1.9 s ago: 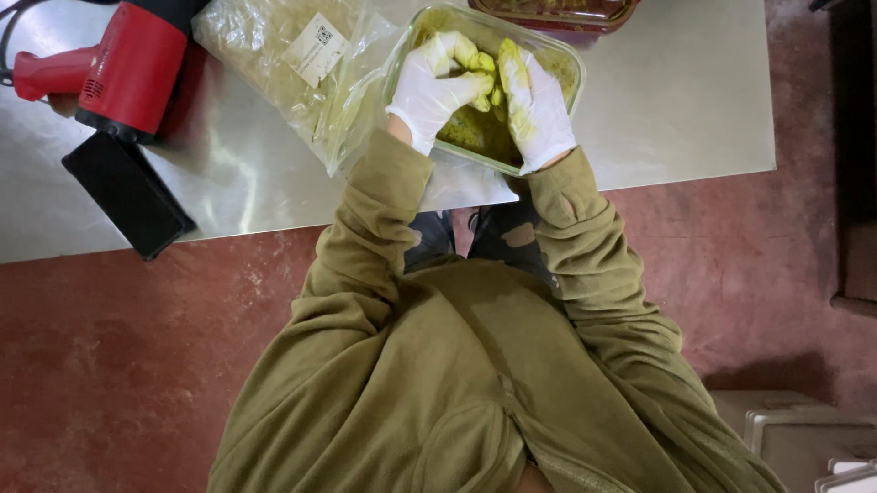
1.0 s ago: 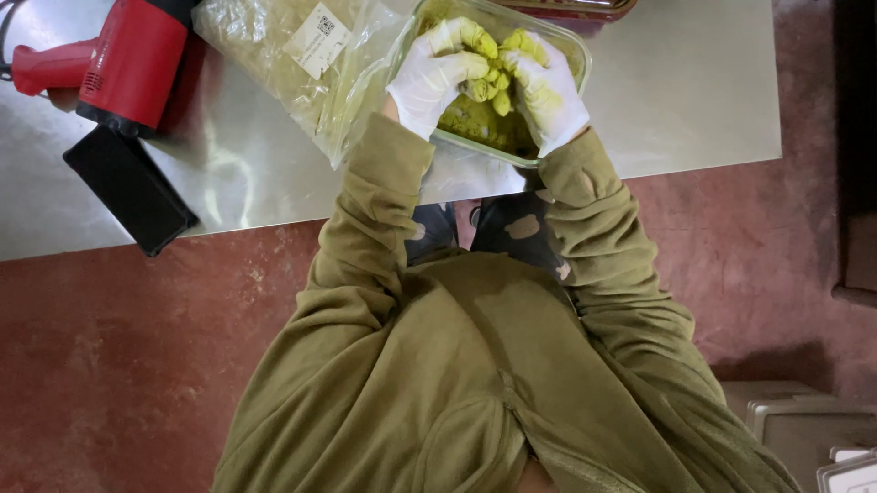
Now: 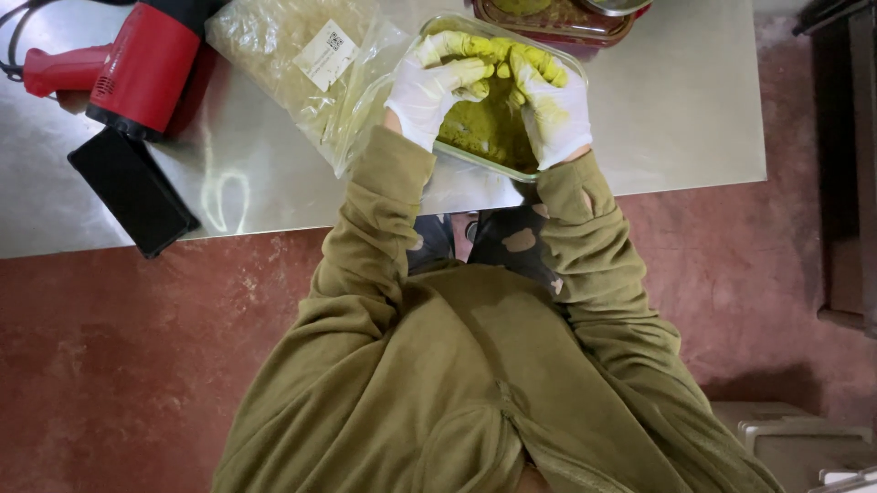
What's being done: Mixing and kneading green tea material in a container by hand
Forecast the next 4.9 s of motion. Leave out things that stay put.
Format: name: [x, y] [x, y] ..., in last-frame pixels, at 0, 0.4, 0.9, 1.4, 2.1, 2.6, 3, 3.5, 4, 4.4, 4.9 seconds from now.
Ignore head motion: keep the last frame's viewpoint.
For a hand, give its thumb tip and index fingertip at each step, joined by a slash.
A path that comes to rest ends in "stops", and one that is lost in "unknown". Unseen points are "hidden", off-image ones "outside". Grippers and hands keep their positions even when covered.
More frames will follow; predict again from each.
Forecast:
left hand: [484, 66]/[480, 50] [488, 68]/[479, 58] [491, 74]/[478, 62] [491, 78]/[477, 69] [495, 79]/[479, 71] [490, 69]/[485, 48] [472, 84]/[499, 46] [482, 92]/[494, 55] [478, 86]/[493, 60] [495, 92]/[497, 59] [495, 96]/[494, 66]
right hand: [516, 60]/[509, 51] [511, 64]/[508, 52] [509, 64]/[503, 49] [505, 64]/[501, 55] [503, 64]/[500, 58] [498, 64]/[496, 69] [493, 71]/[497, 58] [485, 86]/[485, 73] [491, 87]/[485, 82] [492, 88]/[486, 76] [487, 94]/[485, 78]

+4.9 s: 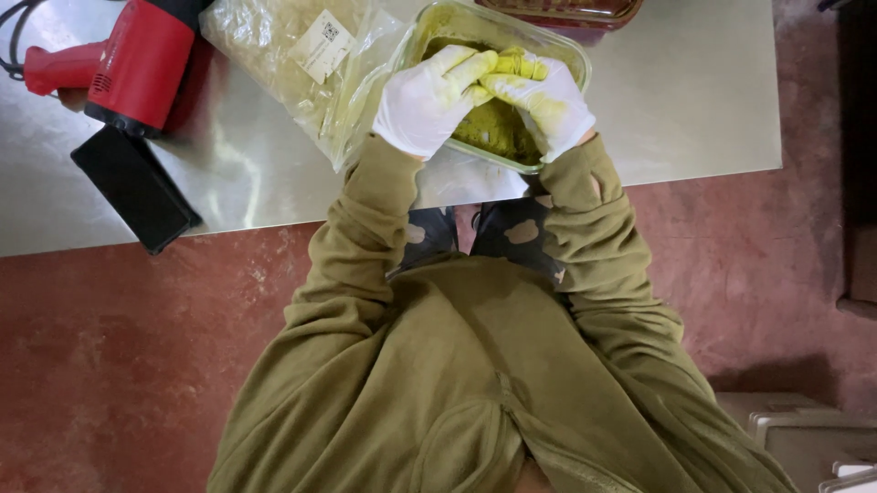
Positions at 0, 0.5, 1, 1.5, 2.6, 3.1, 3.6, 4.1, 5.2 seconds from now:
clear plastic bag of empty capsules: [304, 66] [304, 66] [304, 66] [304, 66] [304, 66] [304, 66] [304, 66] [304, 66] [285, 45]
left hand: [494, 88]/[492, 56] [484, 77]/[481, 41] [477, 80]/[498, 52] [477, 64]/[478, 18] [477, 68]/[475, 30] [491, 69]/[494, 53] [478, 73]/[484, 55] [464, 64]/[477, 44] [353, 82]/[329, 46]
right hand: [485, 85]/[483, 68] [490, 75]/[476, 69] [492, 80]/[491, 64] [511, 44]/[512, 28] [518, 44]/[504, 26] [495, 82]/[504, 78] [492, 82]/[500, 77] [528, 21]/[530, 7] [498, 57]/[492, 46]

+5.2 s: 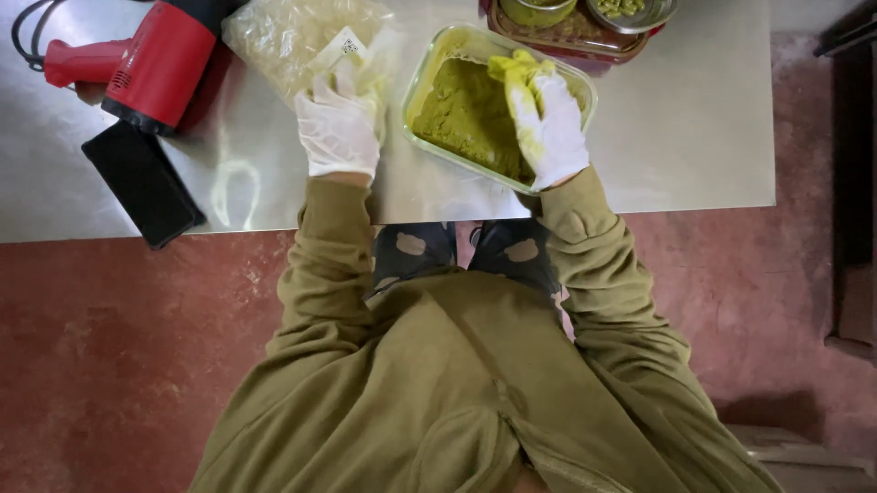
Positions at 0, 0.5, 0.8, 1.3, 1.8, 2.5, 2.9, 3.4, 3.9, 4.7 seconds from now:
clear plastic bag of empty capsules: [310, 58] [309, 58] [309, 54] [328, 67] [334, 74] stops
left hand: [370, 97]/[350, 61] [354, 91]/[355, 77] [382, 120]/[356, 90] [415, 89]/[410, 81] [508, 93]/[509, 86] [498, 89]/[507, 73] [517, 110]/[519, 85] [522, 103]/[523, 78] [492, 108]/[505, 100] [526, 170]/[519, 159]
right hand: [514, 83]/[508, 72] [540, 71]/[530, 53] [543, 67]/[518, 56] [511, 93]/[488, 95] [520, 109]/[512, 116] [515, 107]/[502, 104] [532, 96]/[524, 105] [536, 90]/[524, 84] [554, 75]/[537, 94] [591, 72]/[594, 52]

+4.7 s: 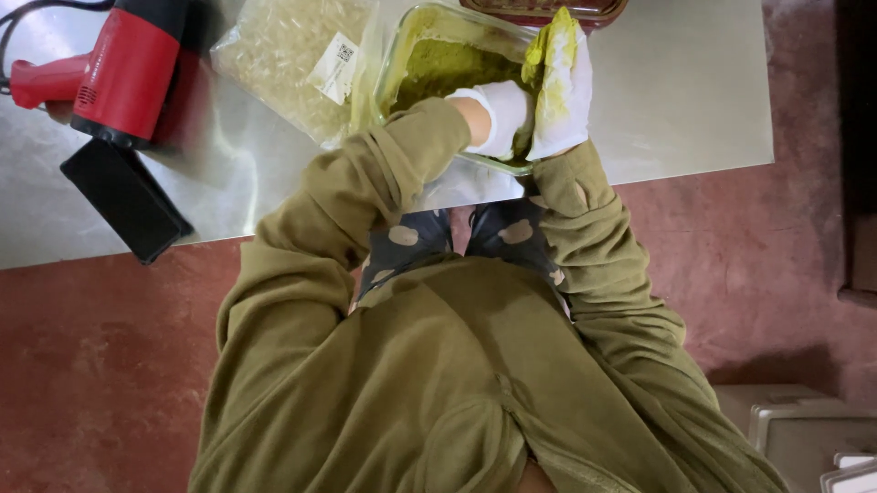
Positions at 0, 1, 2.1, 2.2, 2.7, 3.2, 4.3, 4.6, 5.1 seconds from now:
left hand: [508, 147]/[499, 136] [506, 134]/[497, 129] [506, 137]/[500, 135] [505, 121]/[500, 115] [514, 132]/[510, 126] [509, 152]/[502, 127] [470, 86]/[464, 73] [472, 83]/[467, 71] [475, 78]/[468, 64]
right hand: [564, 37]/[567, 16] [576, 41]/[586, 14] [580, 37]/[580, 9] [582, 35]/[580, 8] [581, 33]/[581, 7] [581, 31]/[581, 6] [487, 71]/[468, 66] [491, 69]/[473, 67] [491, 63]/[490, 78]

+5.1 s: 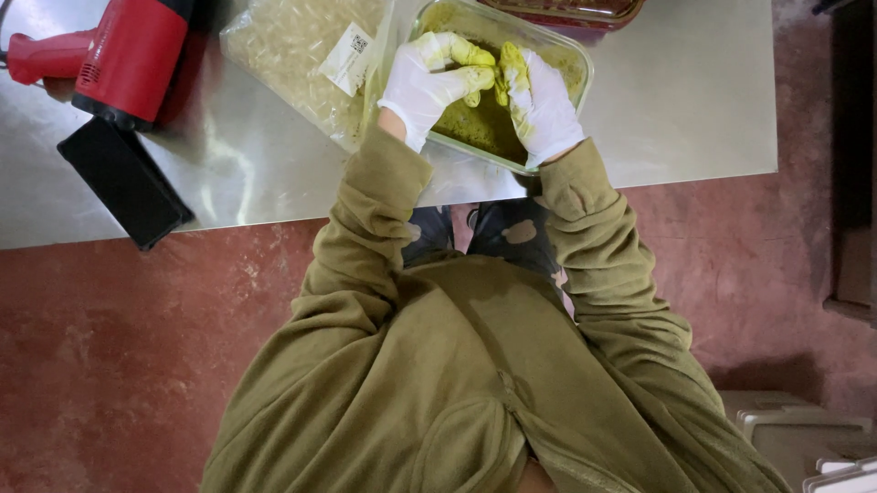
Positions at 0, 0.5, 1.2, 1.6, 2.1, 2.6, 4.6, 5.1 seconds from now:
left hand: [491, 77]/[485, 62] [492, 76]/[484, 67] [503, 59]/[499, 26] [501, 65]/[508, 24] [505, 67]/[505, 40] [510, 62]/[515, 34] [480, 64]/[476, 50] [413, 33]/[410, 8]
right hand: [509, 62]/[506, 78] [507, 73]/[503, 64] [525, 44]/[517, 25] [518, 55]/[506, 47] [520, 65]/[496, 48] [527, 49]/[507, 36] unknown

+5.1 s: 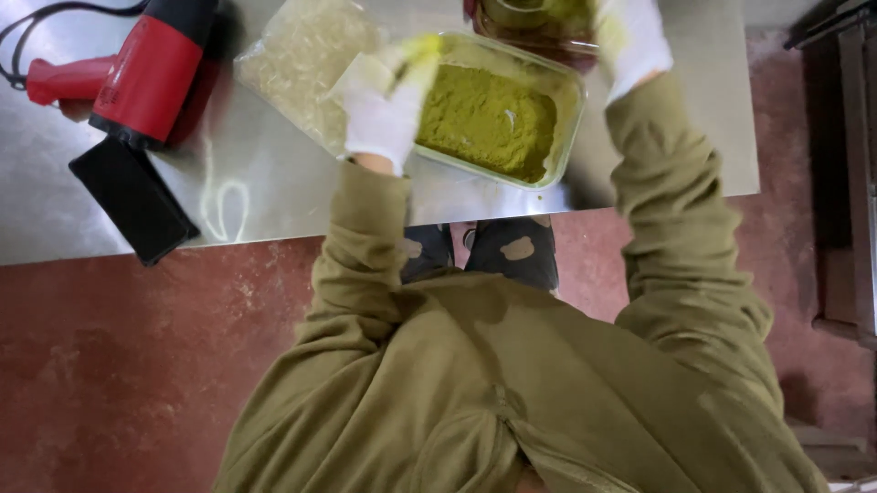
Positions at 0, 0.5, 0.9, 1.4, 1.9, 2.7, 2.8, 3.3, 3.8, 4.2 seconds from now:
clear plastic bag of empty capsules: [315, 75] [323, 79] [324, 75] [318, 57] [322, 54] [333, 59] stops
food container with dark red lid: [543, 33] [543, 33] [543, 33] [543, 33] [543, 33] [543, 33] [543, 33] [556, 14] [480, 23] [486, 22]
deep round steel tin: [517, 8] [517, 8] [517, 8] [517, 8] [517, 8] [517, 8] [517, 8] outside outside outside
steel bowl of green capsules: outside outside outside outside outside outside outside outside [529, 1] [532, 1]
left hand: [431, 60]/[427, 39] [367, 74]/[363, 62] [380, 141]/[375, 131] [373, 122]/[350, 102] [365, 127]/[334, 85] [399, 134]/[393, 132] [414, 138]/[412, 136] [426, 133]/[425, 129] [444, 125]/[446, 117] [476, 115]/[480, 102]
right hand: [573, 12]/[563, 8] [456, 164]/[469, 152] [446, 186]/[460, 172] [462, 118]/[461, 127] [480, 116]/[479, 122] [649, 53]/[685, 17] [638, 50]/[673, 33] [597, 49]/[638, 12] [542, 63]/[566, 16] [572, 55]/[580, 62]

